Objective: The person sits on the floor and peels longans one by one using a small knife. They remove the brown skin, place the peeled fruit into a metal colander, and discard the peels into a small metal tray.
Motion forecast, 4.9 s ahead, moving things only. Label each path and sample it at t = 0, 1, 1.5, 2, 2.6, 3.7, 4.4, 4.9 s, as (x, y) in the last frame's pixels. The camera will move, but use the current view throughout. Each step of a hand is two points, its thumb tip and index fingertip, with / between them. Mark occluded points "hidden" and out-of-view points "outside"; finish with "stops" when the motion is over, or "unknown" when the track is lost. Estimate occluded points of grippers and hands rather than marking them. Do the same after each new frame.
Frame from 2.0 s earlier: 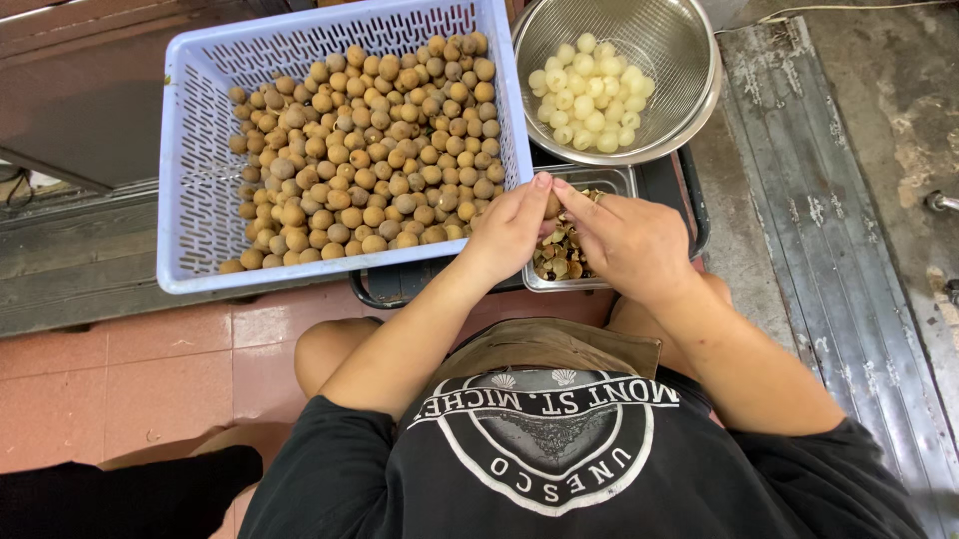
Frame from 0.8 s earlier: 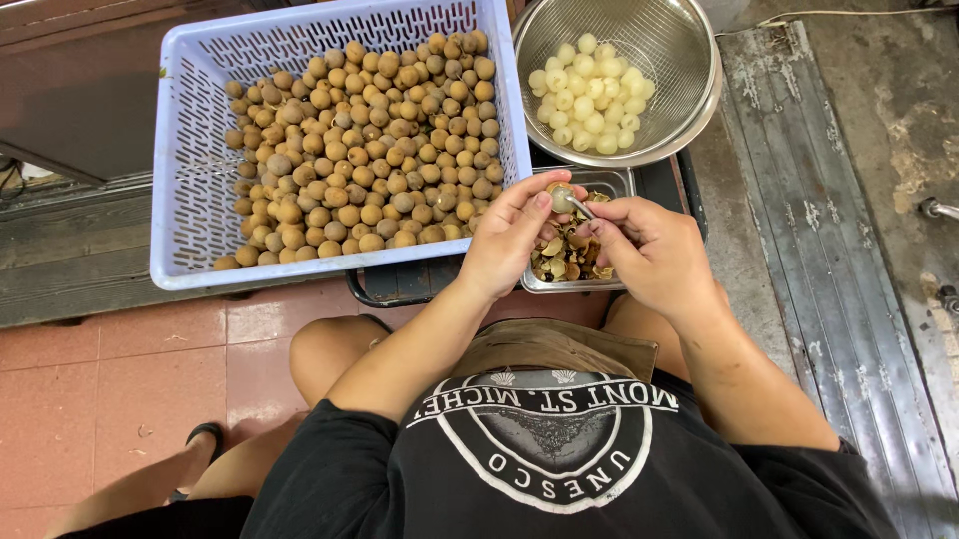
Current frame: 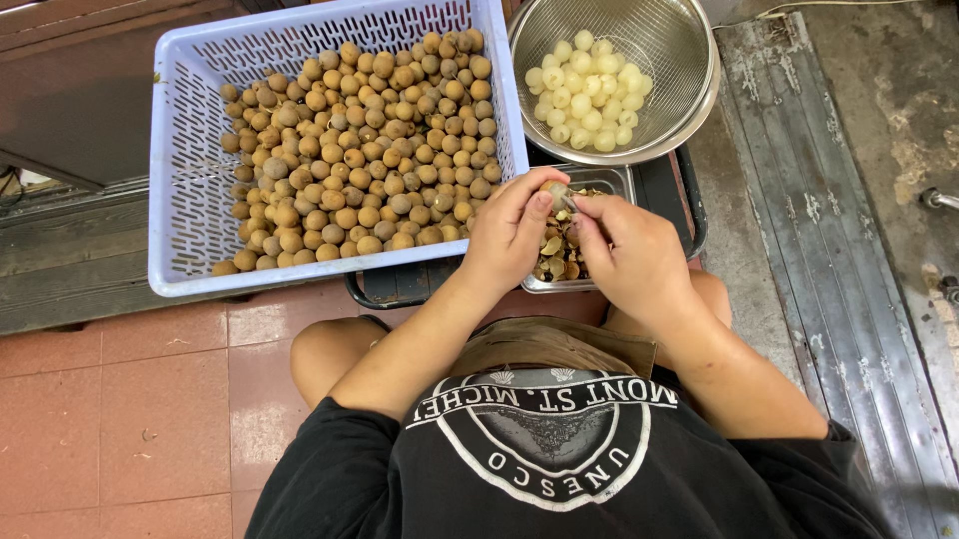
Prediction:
small metal knife: (571, 204) (574, 198) (564, 198) (567, 192) (573, 185) (552, 198) (555, 191) (578, 188)
longan fruit: (557, 195) (558, 192) (552, 195) (546, 185) (545, 181) (539, 192) (531, 183) (545, 191)
left hand: (549, 197)/(558, 183) (549, 191)/(560, 175) (538, 165)/(557, 186) (547, 199)/(550, 177) (538, 176)/(554, 190) (535, 161)/(537, 211) (535, 157)/(533, 207) (535, 207)/(550, 167)
right hand: (577, 221)/(580, 203) (579, 213)/(587, 206) (572, 214)/(581, 210) (578, 205)/(586, 206) (581, 203)/(587, 195) (565, 196)/(554, 219) (563, 189)/(555, 210) (567, 202)/(566, 177)

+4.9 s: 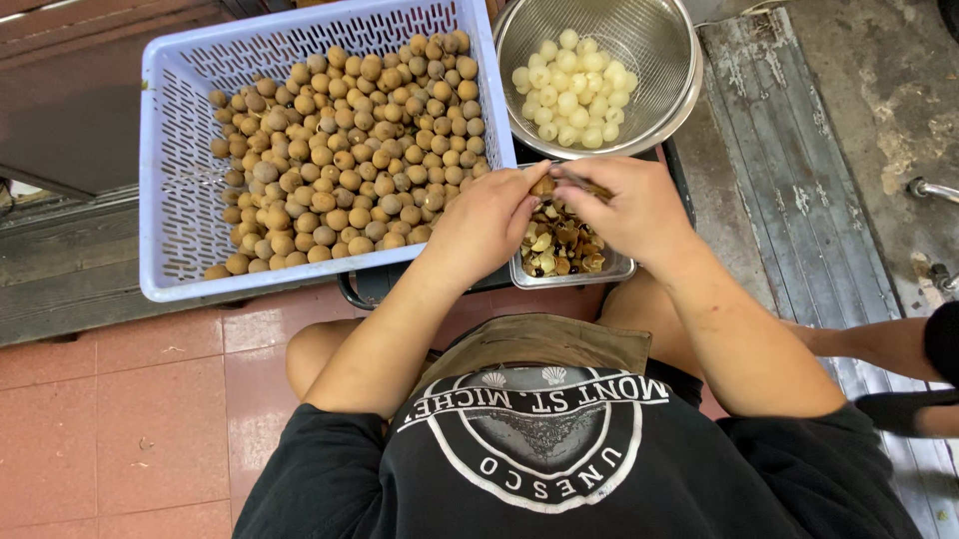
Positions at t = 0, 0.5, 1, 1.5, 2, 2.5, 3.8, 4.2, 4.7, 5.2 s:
small metal knife: (575, 180) (577, 187) (605, 209) (583, 204) (583, 160) (585, 152) hidden (680, 197) (668, 214) (667, 225)
longan fruit: (542, 184) (552, 199) (525, 147) (552, 196) (555, 151) (567, 116) hidden hidden hidden hidden
left hand: (532, 201)/(546, 160) (535, 210)/(547, 180) (520, 168)/(523, 136) (539, 209)/(549, 169) (545, 170)/(538, 140) (560, 127)/(560, 99) (453, 166)/(449, 139) (240, 111)/(225, 94) (315, 115)/(289, 121) (304, 74)/(287, 61)
right hand: (564, 195)/(563, 170) (566, 191)/(568, 184) (586, 208)/(591, 202) (583, 213)/(562, 178) (586, 170)/(566, 138) (588, 160)/(583, 121) (662, 87)/(641, 87) (679, 201)/(655, 193) (667, 220)/(641, 211) (671, 241)/(642, 222)

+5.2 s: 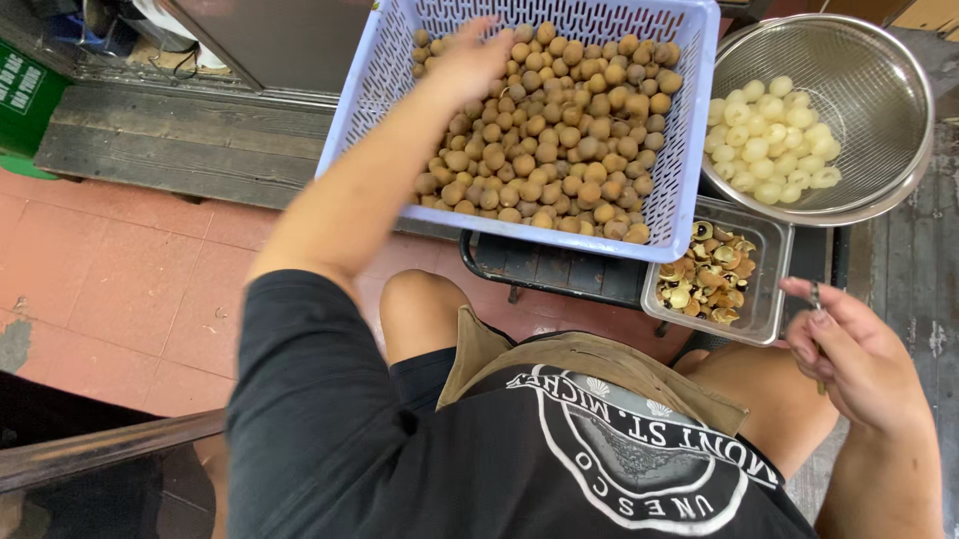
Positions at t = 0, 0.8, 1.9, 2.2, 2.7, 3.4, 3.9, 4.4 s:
small metal knife: (815, 304) (792, 314) hidden hidden hidden (733, 267) (750, 258) (748, 255)
longan fruit: hidden hidden (685, 220) (699, 235) (721, 228) (713, 257) (723, 262) (718, 233)
left hand: (511, 35)/(494, 19) (536, 31)/(537, 30) (681, 202)/(701, 210) (700, 228)/(712, 231) (728, 226)/(736, 224) (709, 257)/(735, 252) (717, 269)/(723, 264) (703, 246)/(723, 220)
right hand: (814, 321)/(786, 291) (808, 315)/(769, 287) (730, 269)/(721, 210) (744, 279)/(731, 226) (742, 260)/(743, 221) (751, 278)/(747, 243) (734, 271)/(733, 251) (736, 270)/(758, 244)

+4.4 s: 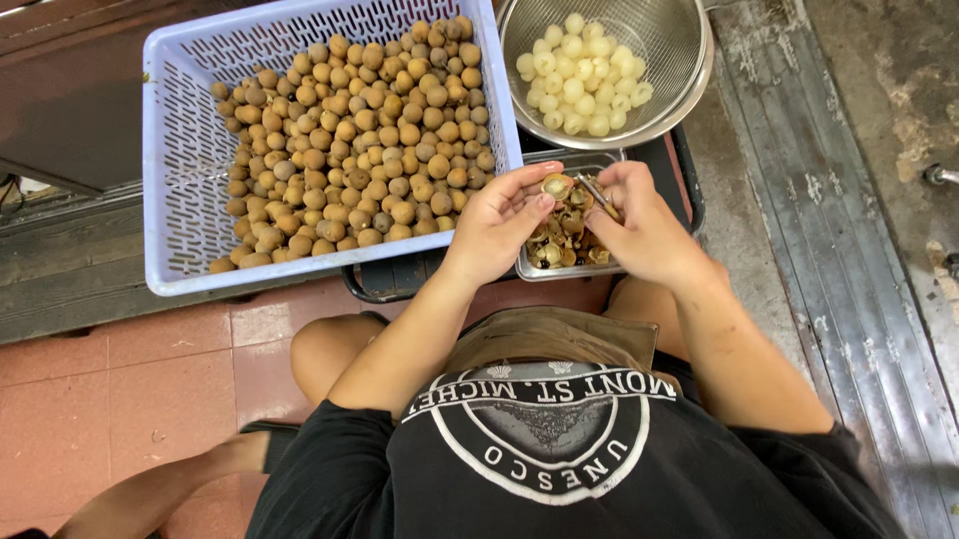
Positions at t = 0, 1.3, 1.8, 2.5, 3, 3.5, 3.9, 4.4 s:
small metal knife: (595, 193) (564, 197) (565, 175) (567, 185) (552, 190) (550, 170) stops
longan fruit: (557, 186) (553, 190) (548, 168) (528, 182) (532, 183) (535, 164) stops
left hand: (549, 203)/(558, 172) (545, 178)/(559, 178) (546, 178)/(551, 164) (530, 158)/(524, 196) (527, 141)/(528, 199) (536, 129)/(510, 181) (539, 134)/(508, 180) (538, 126)/(532, 179)
right hand: (590, 211)/(599, 180) (573, 213)/(577, 199) (578, 194)/(580, 183) (587, 213)/(579, 182) (565, 191)/(559, 199) (564, 174)/(561, 180) (560, 178)/(554, 185) (563, 166)/(557, 177)

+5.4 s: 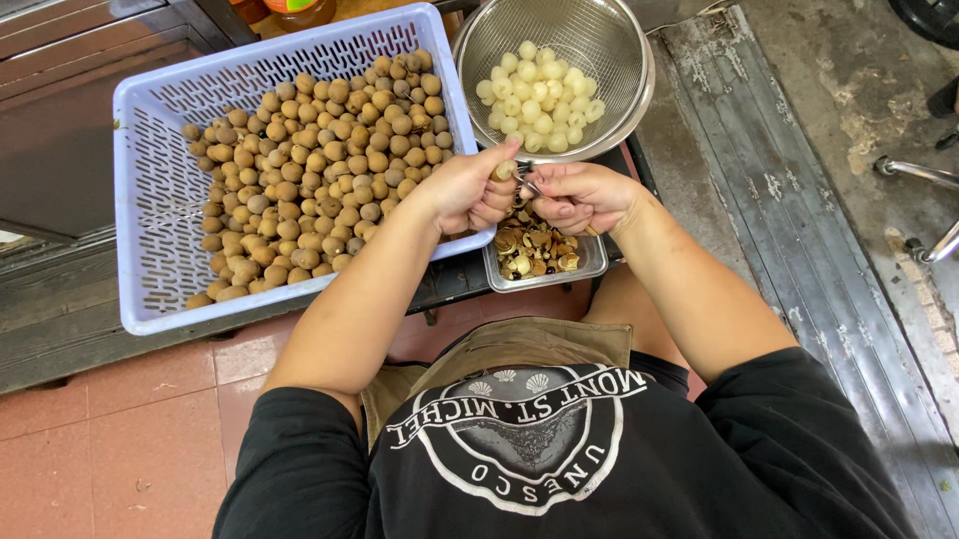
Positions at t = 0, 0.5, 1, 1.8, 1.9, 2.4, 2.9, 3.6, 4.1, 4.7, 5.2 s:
small metal knife: (529, 184) (556, 204) (539, 177) (538, 203) (538, 207) (561, 160) (580, 123) hidden hidden hidden hidden
longan fruit: (503, 169) (497, 183) (509, 193) (511, 188) (520, 192) (518, 204) hidden hidden hidden hidden hidden
longan fruit: hidden hidden hidden hidden hidden hidden hidden (458, 138) (493, 195) (492, 201) (492, 217)
left hand: (516, 141)/(482, 184) (503, 192)/(505, 168) (509, 205)/(509, 180) (508, 202)/(507, 171) (515, 205)/(511, 174) (506, 191)/(518, 178) (391, 119)/(398, 102) (437, 160)/(450, 126) (474, 187)/(504, 181) (479, 192)/(497, 189) (479, 211)/(504, 213)
right hand: (541, 183)/(530, 195) (549, 217)/(551, 206) (532, 189)/(531, 174) (550, 217)/(536, 171) (547, 218)/(527, 169) (544, 211)/(521, 192) (587, 131)/(582, 96) (552, 210)/(531, 186) (526, 228)/(490, 186) (513, 212)/(482, 189) (544, 232)/(531, 203)

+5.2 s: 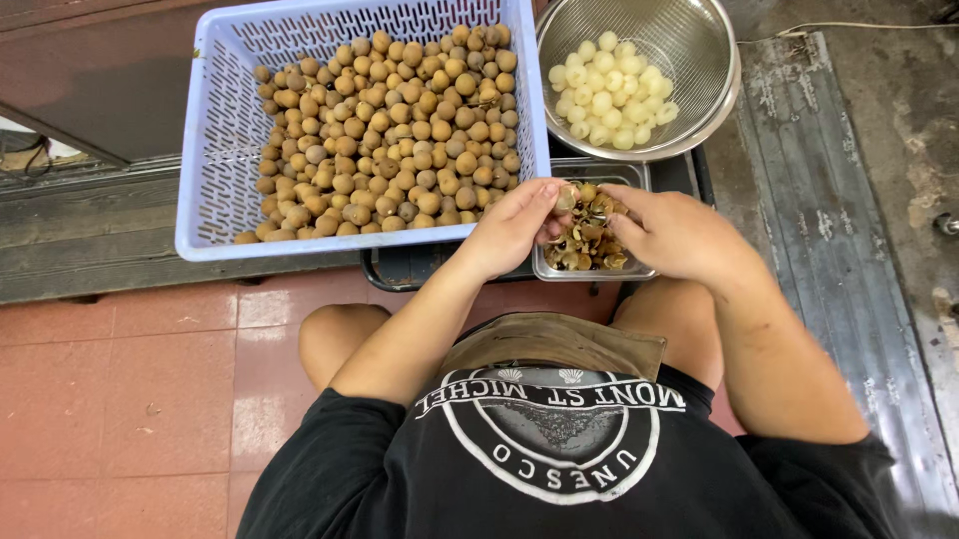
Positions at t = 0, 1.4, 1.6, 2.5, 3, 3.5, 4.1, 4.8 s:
small metal knife: hidden (591, 190) (590, 197) (591, 194) (589, 190) (586, 187) (589, 198) (643, 201)
longan fruit: (563, 198) (578, 185) (576, 191) (576, 195) (578, 208) (570, 181) (571, 188) (598, 183)
left hand: (552, 190)/(575, 197) (569, 191)/(582, 164) (564, 183)/(581, 178) (572, 159)/(584, 186) (577, 168)/(568, 210) (570, 141)/(581, 198) (572, 157)/(556, 210) (606, 211)/(583, 165)
right hand: (615, 223)/(605, 190) (604, 207)/(596, 192) (599, 212)/(599, 196) (602, 206)/(616, 206) (602, 212)/(604, 221) (601, 185)/(601, 197) (604, 199)/(597, 211) (668, 213)/(664, 200)

